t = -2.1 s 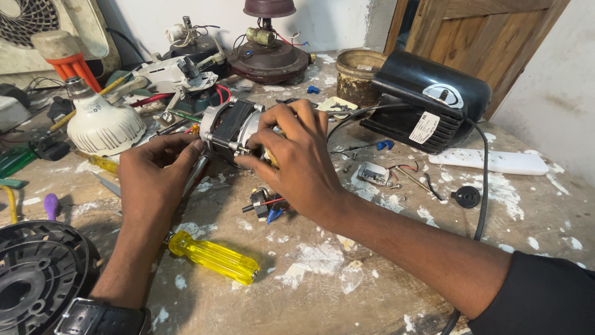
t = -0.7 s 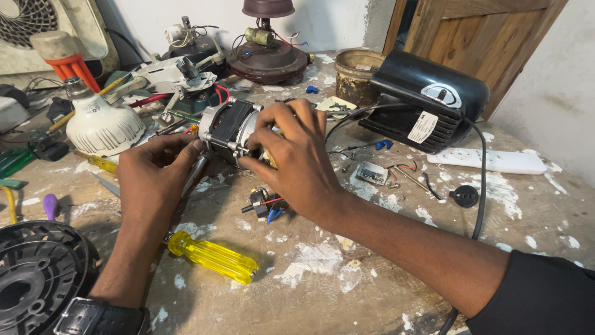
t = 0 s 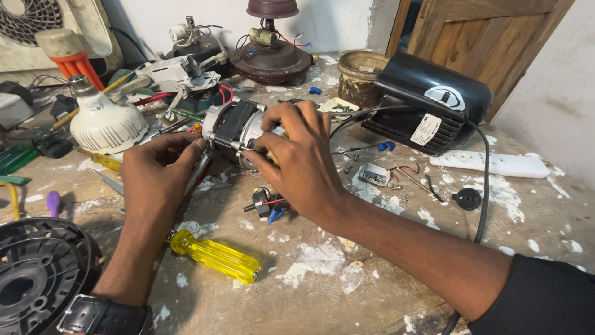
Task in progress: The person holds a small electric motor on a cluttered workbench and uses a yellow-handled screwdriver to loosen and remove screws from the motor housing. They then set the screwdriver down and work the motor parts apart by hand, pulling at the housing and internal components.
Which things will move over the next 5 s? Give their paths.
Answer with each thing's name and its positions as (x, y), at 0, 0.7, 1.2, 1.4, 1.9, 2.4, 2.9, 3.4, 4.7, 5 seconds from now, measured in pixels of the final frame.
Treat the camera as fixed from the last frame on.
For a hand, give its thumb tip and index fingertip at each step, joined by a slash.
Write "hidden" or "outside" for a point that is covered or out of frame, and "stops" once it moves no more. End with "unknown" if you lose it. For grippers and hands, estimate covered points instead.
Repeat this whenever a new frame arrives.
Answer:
right hand: (249, 161)/(260, 149) (252, 163)/(258, 149) (253, 163)/(260, 149) (251, 160)/(258, 149) (252, 160)/(257, 149) (254, 161)/(257, 150) (254, 161)/(256, 149) (253, 163)/(259, 150) (252, 156)/(256, 147) (262, 168)/(261, 170)

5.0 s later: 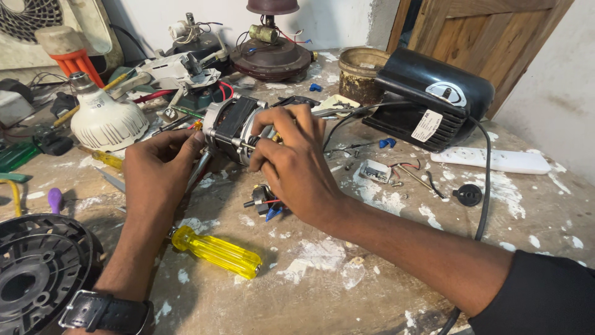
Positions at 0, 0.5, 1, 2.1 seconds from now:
long thin metal bolt: (241, 143) (242, 145) (245, 146) (256, 149)
right hand: (263, 165)/(262, 167) (257, 160)/(265, 150) (272, 163)/(273, 154) (272, 161)/(281, 149)

